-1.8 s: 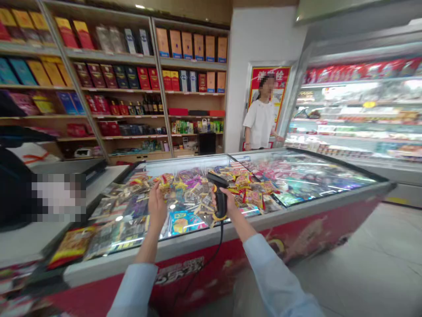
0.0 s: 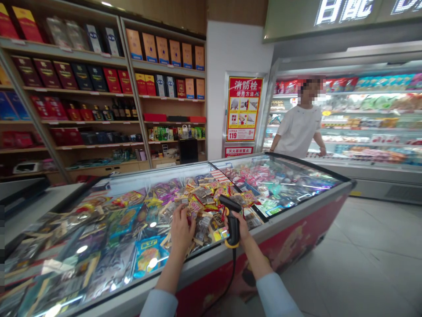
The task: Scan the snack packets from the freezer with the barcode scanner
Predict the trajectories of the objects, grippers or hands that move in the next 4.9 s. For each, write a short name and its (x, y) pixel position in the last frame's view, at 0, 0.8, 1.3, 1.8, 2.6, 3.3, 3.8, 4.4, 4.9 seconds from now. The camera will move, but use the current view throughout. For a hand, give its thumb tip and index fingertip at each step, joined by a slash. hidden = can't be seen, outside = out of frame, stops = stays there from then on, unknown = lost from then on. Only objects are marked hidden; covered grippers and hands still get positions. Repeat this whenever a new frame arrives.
black and yellow barcode scanner: (232, 217) (213, 229) (139, 251) (130, 255) (123, 264) stops
clear dark snack packet: hidden hidden hidden hidden (50, 247) (45, 255) (44, 256) (52, 258) (48, 257)
left hand: (191, 216)/(191, 210) (130, 231)/(125, 223) (49, 277)/(50, 264) (73, 296)/(81, 262) (69, 249)/(63, 238) (50, 259)/(40, 245) stops
right hand: (232, 210)/(227, 215) (210, 226)/(206, 227) (135, 247)/(134, 251) (125, 250)/(124, 259) (114, 260)/(117, 266) (114, 265)/(117, 271) (115, 265)/(116, 272) (115, 265)/(116, 272) (114, 264)/(118, 269)

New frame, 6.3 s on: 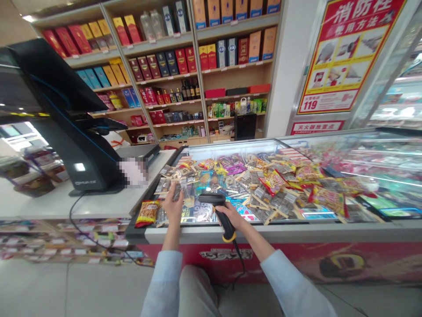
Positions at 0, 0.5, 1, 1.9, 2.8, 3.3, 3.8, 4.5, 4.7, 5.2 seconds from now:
black and yellow barcode scanner: (220, 210) (221, 193) (218, 194) (235, 188) (324, 195) (320, 198) (322, 198) (240, 194) (224, 195) (208, 203)
clear dark snack packet: (177, 188) (183, 176) (187, 178) (188, 178) (254, 172) (253, 175) hidden hidden hidden hidden
left hand: (181, 191)/(174, 183) (182, 178)/(178, 171) (185, 180)/(182, 173) (191, 181)/(187, 172) (255, 174)/(257, 171) (255, 175)/(255, 171) (249, 170)/(251, 167) (178, 185)/(183, 181) (163, 189)/(167, 184) (145, 209)/(138, 203)
right hand: (215, 207)/(216, 211) (217, 192)/(220, 196) (213, 195)/(220, 198) (230, 189)/(232, 192) (321, 189)/(316, 192) (315, 190)/(312, 194) (319, 190)/(316, 194) (237, 189)/(235, 190) (220, 191)/(219, 191) (203, 197)/(203, 202)

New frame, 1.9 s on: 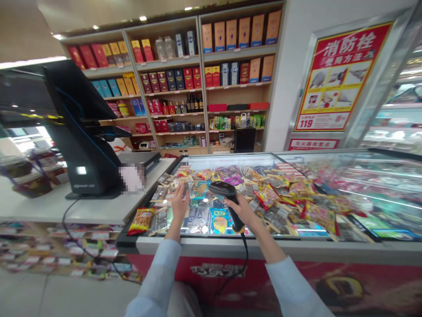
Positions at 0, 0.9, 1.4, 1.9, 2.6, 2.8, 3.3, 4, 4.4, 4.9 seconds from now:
black and yellow barcode scanner: (229, 200) (315, 211) (312, 214) (313, 214) (234, 206) (219, 207) (202, 214) (202, 215) (202, 216) (200, 218)
yellow and red snack packet: (142, 220) (142, 220) (142, 220) (142, 220) (142, 220) (142, 220) (144, 220) (145, 207) (153, 204) (164, 207)
clear dark snack packet: (185, 188) (250, 185) (249, 188) hidden hidden hidden hidden hidden hidden hidden
left hand: (188, 190)/(185, 181) (251, 187)/(252, 184) (250, 188)/(251, 184) (244, 183)/(247, 180) (175, 193)/(180, 190) (160, 197)/(165, 192) (140, 216)/(133, 209) (147, 208)/(135, 203) (155, 203)/(148, 198) (168, 209)/(160, 198)
right hand: (225, 200)/(227, 204) (312, 205)/(308, 208) (307, 207)/(304, 210) (310, 206)/(307, 210) (231, 201)/(230, 202) (215, 202)/(214, 202) (199, 207)/(198, 212) unknown

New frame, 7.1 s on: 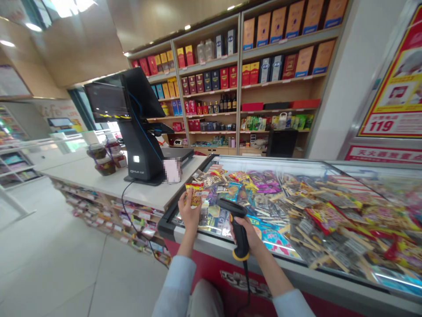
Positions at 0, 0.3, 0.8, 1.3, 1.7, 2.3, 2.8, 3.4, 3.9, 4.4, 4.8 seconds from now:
black and yellow barcode scanner: (237, 225) (237, 225) (245, 221) (368, 241) (419, 255) (404, 252) (407, 256) (412, 257) (417, 257) (407, 251) (408, 255)
yellow and red snack packet: (194, 196) (194, 195) (200, 195) (288, 196) (323, 200) (322, 205) (324, 208) (326, 211) stops
left hand: (198, 199)/(190, 187) (198, 198)/(191, 188) (204, 198)/(197, 185) (289, 206)/(286, 184) (326, 208)/(321, 189) (324, 212)/(323, 197) (322, 214)/(322, 198) (324, 219)/(326, 201) (329, 225)/(330, 205) (330, 225)/(330, 205) (329, 223)/(325, 198)
right hand: (234, 217)/(233, 221) (234, 217)/(232, 222) (243, 212)/(239, 216) (365, 229)/(352, 234) (421, 243)/(405, 249) (406, 241)/(388, 248) (407, 244)/(387, 245) (412, 246)/(390, 245) (414, 248)/(394, 246) (407, 246)/(390, 244) (409, 250)/(389, 243)

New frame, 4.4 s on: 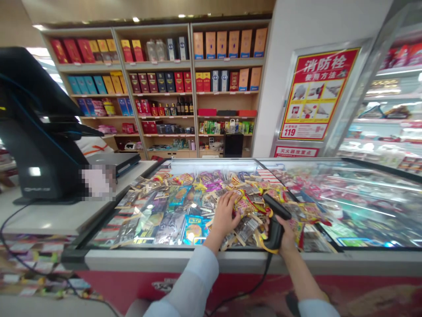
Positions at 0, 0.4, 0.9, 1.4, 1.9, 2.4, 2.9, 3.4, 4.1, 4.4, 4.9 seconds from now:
black and yellow barcode scanner: (276, 220) (275, 224) (226, 223) (172, 226) (170, 228) (169, 231) (169, 232) (170, 231) (239, 220) (282, 222) (273, 221)
small clear dark snack packet: hidden hidden hidden hidden (131, 225) (132, 194) (130, 188) (130, 189) (176, 185) (212, 181) hidden
left hand: (239, 213)/(240, 196) (238, 211)/(236, 192) (159, 214)/(158, 200) (129, 221)/(119, 219) (138, 226)/(132, 228) (136, 197)/(136, 194) (139, 190)/(137, 187) (138, 191)/(136, 188) (179, 188)/(177, 185) (216, 184)/(213, 178) (239, 200)/(239, 191)
right hand: (275, 217)/(270, 218) (274, 219)/(269, 218) (223, 218)/(221, 218) (169, 221)/(170, 226) (166, 221)/(168, 228) (164, 224)/(167, 229) (165, 224)/(167, 229) (166, 224)/(168, 228) (237, 214)/(233, 215) (280, 217)/(274, 217) (274, 215)/(269, 219)

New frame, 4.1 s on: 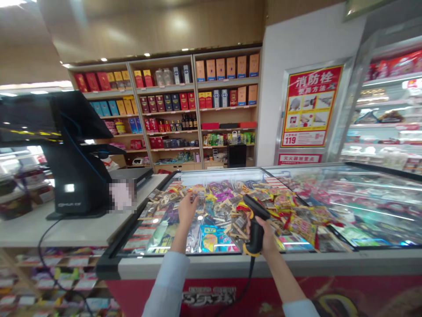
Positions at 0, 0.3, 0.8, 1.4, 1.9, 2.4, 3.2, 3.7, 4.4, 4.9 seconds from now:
black and yellow barcode scanner: (256, 222) (296, 222) (288, 223) (290, 224) (294, 227) (239, 217) (175, 217) stops
small clear dark snack packet: (194, 195) (226, 188) hidden hidden hidden hidden hidden hidden hidden hidden
left hand: (196, 197)/(194, 194) (230, 191)/(226, 186) (253, 206)/(251, 197) (256, 204)/(253, 197) (226, 209)/(222, 197) (176, 213)/(172, 202) (147, 217)/(141, 212) (151, 217)/(147, 213) (155, 219)/(150, 209) (150, 220)/(143, 207)
right hand: (255, 216)/(251, 218) (294, 217)/(288, 218) (287, 217)/(283, 221) (289, 219)/(285, 220) (293, 221)/(289, 222) (237, 212)/(234, 213) (172, 213)/(173, 220) (171, 214)/(172, 223) (171, 215)/(172, 221) (171, 215)/(171, 219)

